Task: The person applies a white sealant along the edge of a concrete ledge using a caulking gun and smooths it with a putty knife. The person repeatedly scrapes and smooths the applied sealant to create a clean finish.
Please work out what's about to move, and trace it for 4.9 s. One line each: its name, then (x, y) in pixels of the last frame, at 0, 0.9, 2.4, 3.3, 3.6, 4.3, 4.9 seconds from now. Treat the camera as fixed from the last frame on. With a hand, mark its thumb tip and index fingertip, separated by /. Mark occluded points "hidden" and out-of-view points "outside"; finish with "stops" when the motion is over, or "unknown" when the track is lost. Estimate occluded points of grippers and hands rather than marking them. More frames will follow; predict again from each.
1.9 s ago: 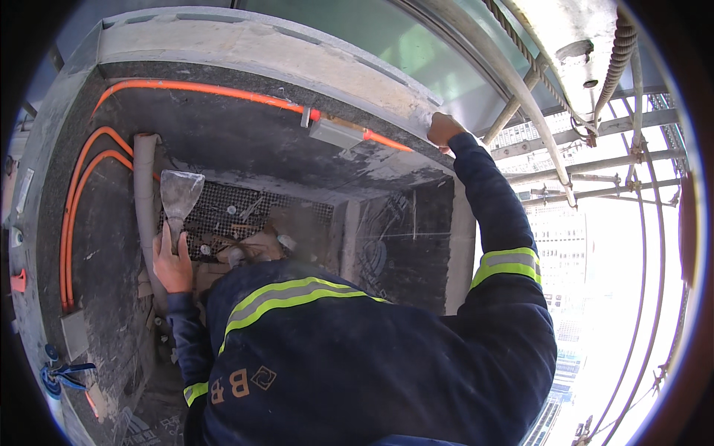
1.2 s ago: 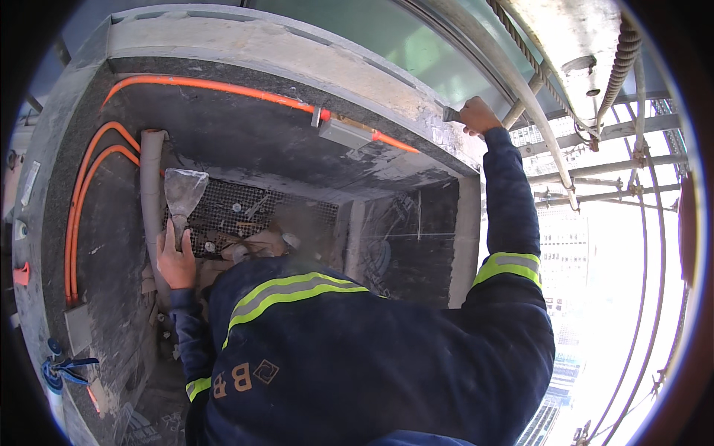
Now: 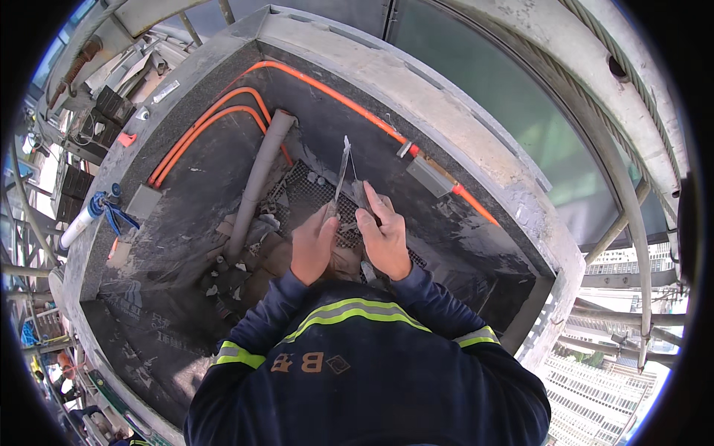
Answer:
wide putty knife: (339, 187) (313, 164) (274, 155) (258, 175) (264, 154) (228, 165) (214, 181)
narrow putty knife: (358, 187) (347, 155) (287, 147) (282, 147) (240, 188) (378, 151) (406, 139)
left hand: (335, 224)/(335, 209) (300, 188)/(320, 186) (259, 178)/(276, 197) (239, 192)/(265, 196) (239, 190)/(262, 192) (214, 186)/(234, 183) (204, 199)/(222, 197)
right hand: (365, 212)/(367, 184) (354, 191)/(360, 175) (284, 181)/(297, 159) (291, 168)/(271, 179) (261, 197)/(249, 215) (378, 173)/(389, 167) (404, 155)/(414, 148)

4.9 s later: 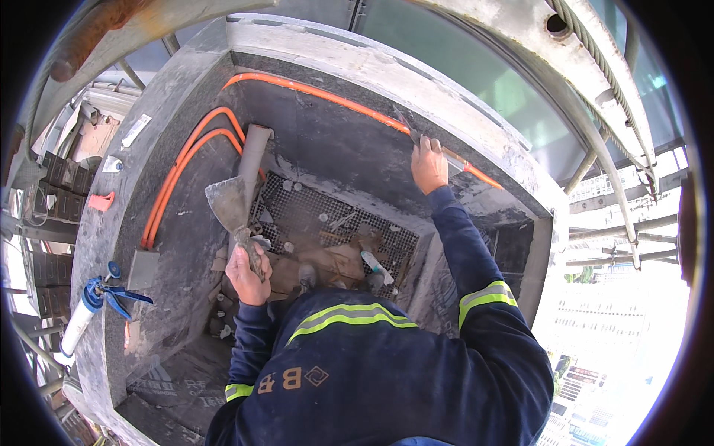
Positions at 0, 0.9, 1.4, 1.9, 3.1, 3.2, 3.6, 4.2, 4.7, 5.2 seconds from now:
wide putty knife: (238, 223) (244, 224) (245, 225) (251, 224) (256, 225) (261, 224) (256, 228) (250, 228) (250, 231) (235, 242)
narrow putty knife: (413, 133) (430, 138) (424, 139) (412, 134) (432, 140) (420, 135) (409, 163) (413, 142) (397, 136) (348, 110)
left hand: (235, 246)/(252, 237) (241, 246)/(262, 249) (242, 247)/(264, 250) (248, 249)/(268, 252) (254, 248)/(275, 252) (257, 248)/(277, 252) (253, 250)/(272, 253) (245, 251)/(265, 256) (245, 253)/(265, 258) (233, 266)/(253, 268)
right hand: (415, 148)/(421, 140) (427, 150)/(433, 142) (429, 153)/(434, 144) (416, 146)/(423, 141) (434, 150)/(439, 140) (424, 146)/(428, 135) (410, 172)/(406, 170) (402, 139)/(400, 148) (377, 127)/(379, 131) (327, 104)/(327, 108)

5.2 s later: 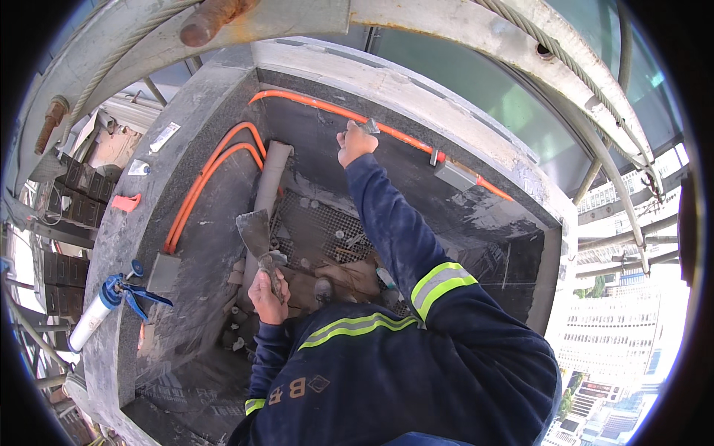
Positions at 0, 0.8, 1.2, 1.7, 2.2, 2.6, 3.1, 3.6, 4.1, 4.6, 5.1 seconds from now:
wide putty knife: (261, 250) (233, 293) (239, 279) (315, 210) (334, 183) (378, 188) (415, 200) (439, 210) (422, 191) (399, 182) (414, 186)
narrow putty knife: (369, 128) (293, 99) (283, 154) (329, 185) (378, 201) (412, 203) (436, 213) (457, 197) (434, 204) (487, 206) (523, 250)
left hand: (258, 272)/(277, 275) (234, 310)/(251, 306) (240, 297)/(259, 298) (305, 236)/(316, 247) (325, 205)/(335, 219) (372, 214)/(375, 226) (408, 226)/(406, 218) (426, 227)/(421, 216) (420, 213)/(417, 224) (389, 197)/(390, 212) (403, 198)/(399, 213)
right hand: (350, 122)/(350, 126) (277, 101)/(278, 103) (282, 163)/(283, 165) (340, 203)/(337, 217) (381, 222)/(372, 236) (411, 222)/(398, 230) (440, 226)/(426, 236) (454, 212)/(443, 223) (439, 220)/(426, 228) (480, 221)/(471, 230) (517, 252)/(510, 254)

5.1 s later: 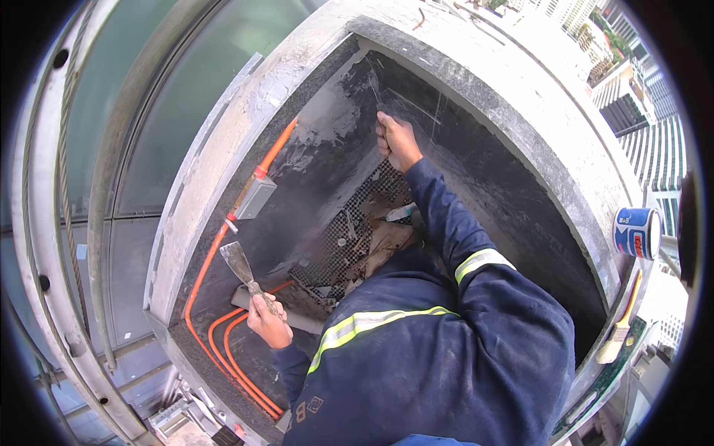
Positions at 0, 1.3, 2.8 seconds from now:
wide putty knife: (247, 277) (260, 266) (272, 270)
narrow putty knife: (378, 103) (346, 98) (332, 124)
left hand: (253, 296)/(269, 297) (264, 286)/(281, 291) (276, 290)/(291, 293)
right hand: (378, 114)/(378, 126) (349, 101)/(349, 114) (337, 131)/(338, 132)

